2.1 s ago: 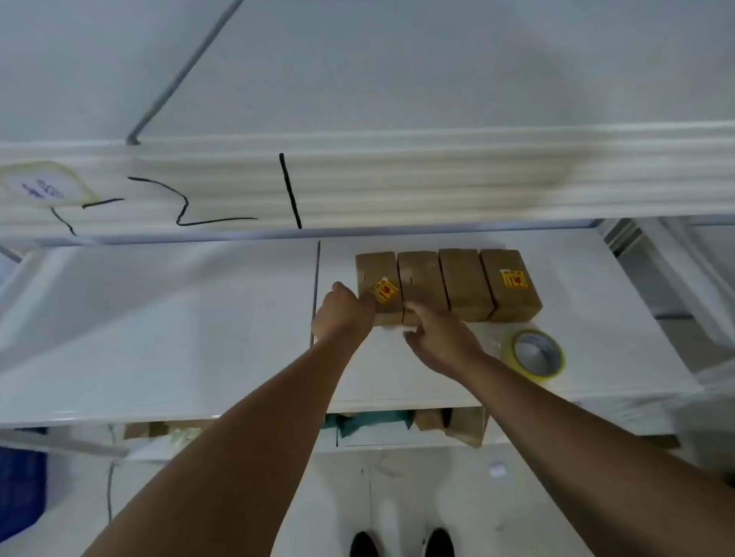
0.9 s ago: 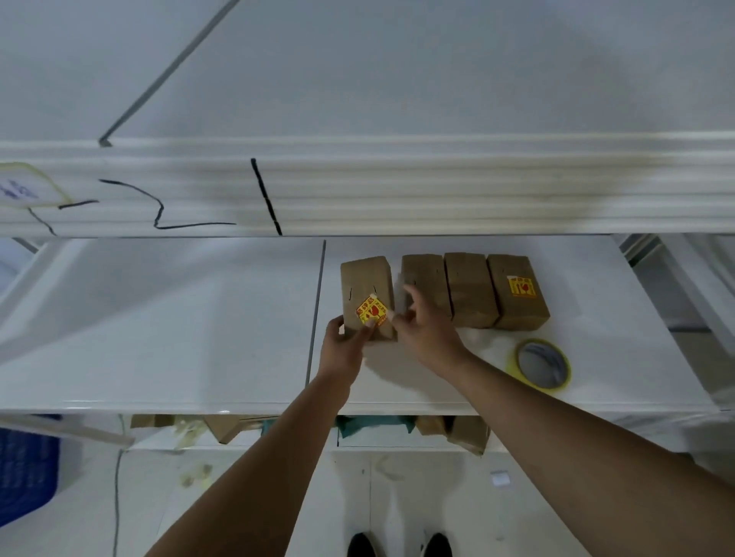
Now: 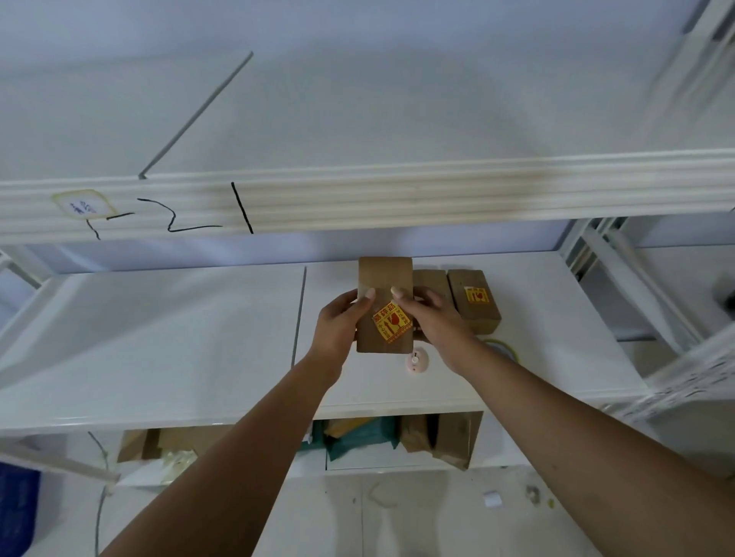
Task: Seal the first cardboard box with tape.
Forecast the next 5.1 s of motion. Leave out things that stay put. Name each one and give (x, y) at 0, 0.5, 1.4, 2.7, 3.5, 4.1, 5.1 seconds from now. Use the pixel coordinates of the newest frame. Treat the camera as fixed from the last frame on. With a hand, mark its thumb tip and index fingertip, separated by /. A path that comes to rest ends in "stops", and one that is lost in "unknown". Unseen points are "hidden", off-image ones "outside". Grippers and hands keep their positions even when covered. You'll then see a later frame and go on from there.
brown cardboard box with diagonal yellow sticker: (385, 304) (382, 314) (378, 356) (373, 365) stops
yellowish roll of packing tape: (500, 353) (500, 353) (500, 353) (493, 359) (452, 342) (418, 346) (423, 363)
left hand: (372, 292)/(372, 292) (366, 295)/(369, 300) (364, 346)/(371, 353) (351, 358)/(344, 364) (429, 342)/(433, 317) (383, 340)/(383, 335) (348, 340)/(352, 344)
right hand: (389, 289)/(397, 290) (387, 300)/(394, 303) (382, 335)/(389, 343) (478, 381)/(489, 381) (446, 359)/(450, 353) (406, 348)/(413, 353) (383, 341)/(396, 347)

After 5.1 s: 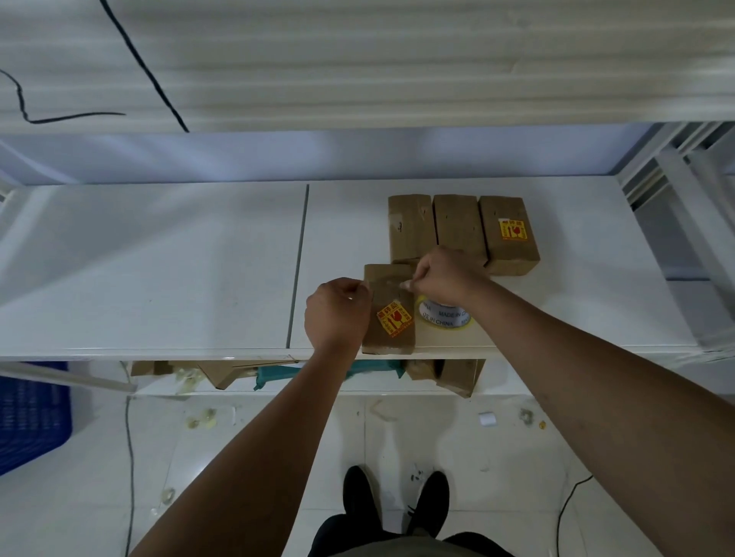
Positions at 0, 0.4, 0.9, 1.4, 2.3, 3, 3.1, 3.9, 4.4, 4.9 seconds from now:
brown cardboard box with diagonal yellow sticker: (389, 309) (389, 309) (387, 308) (389, 309) (372, 299) (325, 302) (320, 300) (320, 305) stops
yellowish roll of packing tape: (443, 309) (440, 310) (440, 310) (441, 311) (433, 300) (389, 300) (399, 297) (399, 292) (373, 288) (373, 288)
small pink box cutter: hidden hidden hidden hidden hidden hidden hidden hidden (441, 297) (433, 282)
left hand: (357, 280)/(362, 283) (354, 281)/(362, 287) (357, 285)/(361, 297) (354, 280)/(360, 297) (375, 276)/(373, 287) (317, 282)/(331, 288) (315, 281)/(329, 287) (320, 285)/(313, 288) (319, 284)/(311, 294) (317, 285)/(310, 295)
right hand: (398, 282)/(413, 289) (396, 286)/(414, 295) (395, 291)/(416, 297) (397, 289)/(412, 294) (415, 279)/(418, 272) (378, 287)/(398, 303) (373, 286)/(396, 299) (370, 314)/(392, 304) (425, 301)/(454, 294) (424, 283)/(431, 280)

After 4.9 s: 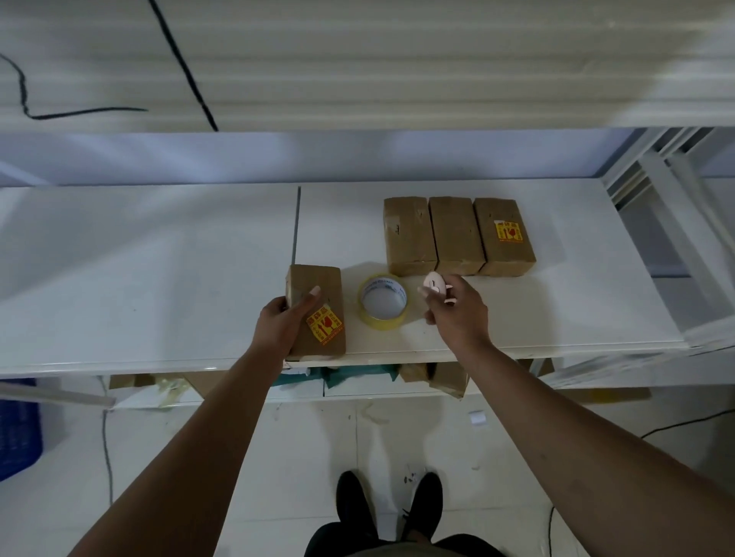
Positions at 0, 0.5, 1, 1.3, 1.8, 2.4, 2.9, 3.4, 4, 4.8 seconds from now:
brown cardboard box with diagonal yellow sticker: (316, 311) (313, 313) (312, 314) (311, 315) (311, 315) (315, 315) (315, 316) (311, 316) (305, 311) (361, 288)
small pink box cutter: (435, 285) (367, 303) (351, 300) (346, 302) (353, 305) (364, 308) (355, 309) (353, 301) (352, 309) hidden
left hand: (316, 290)/(307, 300) (315, 289)/(310, 304) (312, 292)/(312, 303) (310, 292)/(311, 303) (310, 290)/(309, 304) (319, 291)/(312, 303) (315, 291)/(313, 303) (312, 294)/(313, 303) (301, 288)/(302, 300) (355, 259)/(355, 268)
right hand: (425, 286)/(431, 283) (362, 300)/(362, 306) (352, 301)/(359, 294) (349, 307)/(351, 297) (355, 305)/(355, 296) (368, 305)/(370, 298) (355, 308)/(362, 311) (354, 299)/(357, 294) (351, 306)/(353, 301) (451, 306)/(471, 301)

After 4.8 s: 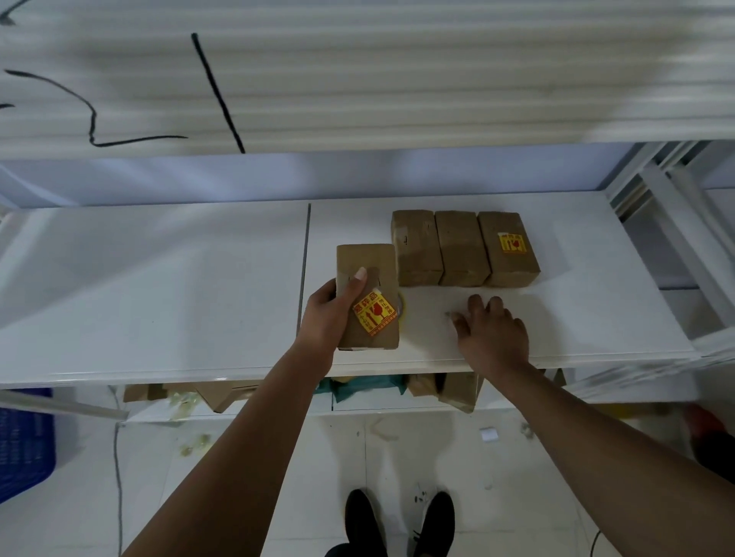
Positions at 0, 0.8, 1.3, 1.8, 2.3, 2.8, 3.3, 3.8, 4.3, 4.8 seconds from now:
brown cardboard box with diagonal yellow sticker: (367, 296) (418, 308) (411, 310) (389, 331) (299, 311) (335, 312) (356, 314) stops
yellowish roll of packing tape: hidden hidden hidden hidden (376, 312) (392, 296) (411, 276) (388, 287) (397, 293) (415, 288)
left hand: (362, 270)/(362, 280) (365, 277)/(396, 284) (399, 279)/(395, 284) (366, 303)/(385, 313) (281, 301)/(294, 307) (316, 299)/(311, 298) (390, 278)/(380, 270) (351, 291)/(358, 291) (325, 299)/(332, 300) (331, 290)/(333, 287)
right hand: (456, 317)/(476, 312) (447, 277)/(426, 275) (414, 282)/(410, 275) (409, 290)/(390, 307) (398, 340)/(376, 314) (404, 327)/(405, 316) (413, 308)/(418, 296) (401, 322)/(403, 299) (370, 301)/(396, 303) (399, 274)/(415, 289)

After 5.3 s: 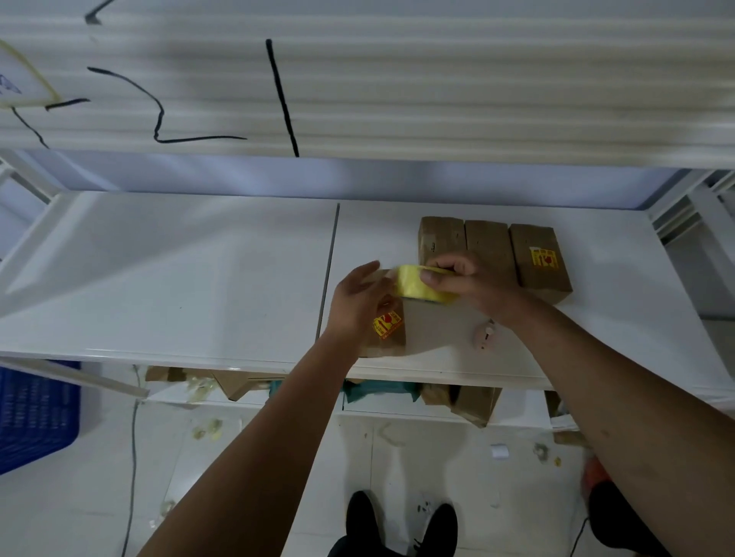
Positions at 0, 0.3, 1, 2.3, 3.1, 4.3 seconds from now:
yellowish roll of packing tape: (426, 284) (407, 292) (430, 305) (427, 312) (424, 309) (455, 307)
left hand: (392, 281)/(379, 268) (372, 277)/(356, 255) (353, 287)/(326, 275) (341, 295)/(338, 300) (341, 294)/(348, 303) (355, 281)/(367, 310)
right hand: (422, 275)/(426, 289) (411, 289)/(414, 296) (388, 289)/(423, 293) (384, 293)/(413, 299) (383, 293)/(415, 301) (425, 296)/(443, 308)

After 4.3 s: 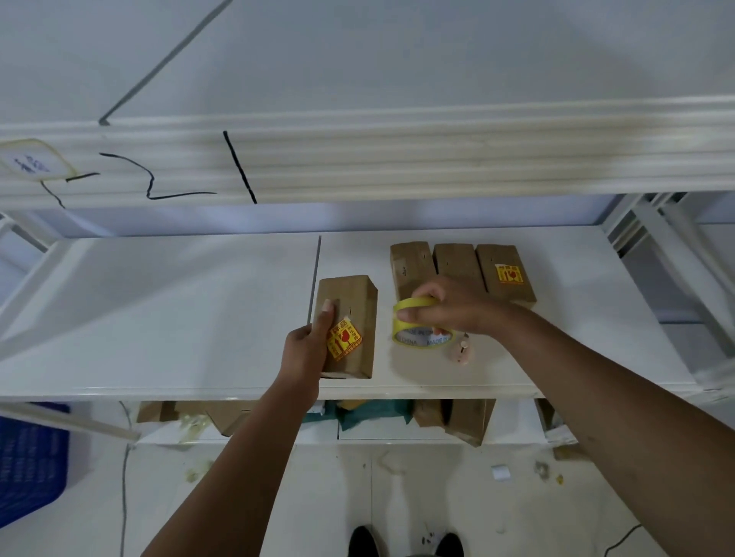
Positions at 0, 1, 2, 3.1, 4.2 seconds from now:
brown cardboard box with diagonal yellow sticker: (347, 326) (356, 312) (359, 314) (344, 319) (352, 316)
yellowish roll of packing tape: (421, 322) (403, 311) (421, 319) (410, 306) (393, 310)
left hand: (332, 305)/(345, 330) (371, 291)/(371, 298) (339, 300)/(353, 299) (320, 304)/(343, 298) (354, 303)/(355, 305)
right hand: (392, 312)/(412, 323) (368, 301)/(399, 314) (392, 312)/(408, 318) (398, 289)/(406, 295) (400, 303)/(397, 305)

